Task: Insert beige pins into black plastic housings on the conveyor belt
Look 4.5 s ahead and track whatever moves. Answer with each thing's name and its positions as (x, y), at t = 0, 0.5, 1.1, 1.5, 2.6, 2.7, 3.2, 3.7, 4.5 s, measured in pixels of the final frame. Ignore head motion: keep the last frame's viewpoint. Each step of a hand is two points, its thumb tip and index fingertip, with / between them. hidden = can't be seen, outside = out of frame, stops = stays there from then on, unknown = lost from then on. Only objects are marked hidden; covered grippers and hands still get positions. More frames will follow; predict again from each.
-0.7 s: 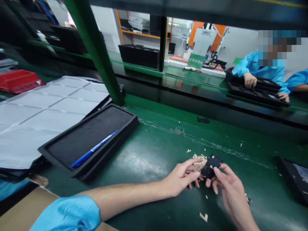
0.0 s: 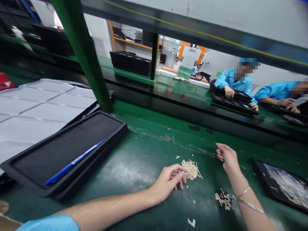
flat beige L-shaped piece: (192, 223) (191, 221) (191, 218) (188, 195) (190, 186) (190, 185) (183, 215) stops
left hand: (184, 172)/(188, 173) outside/(193, 226) (185, 185)/(187, 187) (186, 183)/(188, 186) (184, 174)/(182, 179) (183, 172)/(180, 177) (187, 184)/(183, 189) (188, 210)/(187, 214) (189, 217)/(183, 216)
right hand: (216, 141)/(217, 144) (201, 173)/(200, 175) (196, 211)/(191, 212) (189, 191)/(191, 195) (194, 174)/(195, 180) (190, 183)/(192, 188) (188, 183)/(188, 186) (190, 178)/(192, 184) (189, 182)/(190, 186)

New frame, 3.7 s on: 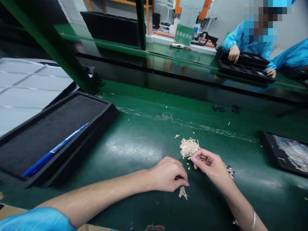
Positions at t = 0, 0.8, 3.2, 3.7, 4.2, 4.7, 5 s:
small beige and amber strip: hidden hidden (184, 160) (184, 156) (185, 158) (185, 159) (183, 152)
left hand: (189, 185)/(187, 189) (189, 192)/(183, 191) (186, 164)/(181, 167) (185, 155)/(184, 160) (183, 159)/(188, 162) (183, 160)/(186, 163) (184, 151)/(182, 154)
right hand: (191, 157)/(193, 162) (190, 160)/(191, 164) (191, 163)/(187, 163) (198, 156)/(193, 152) (189, 162)/(186, 160) (191, 164)/(188, 163) (207, 151)/(205, 149)

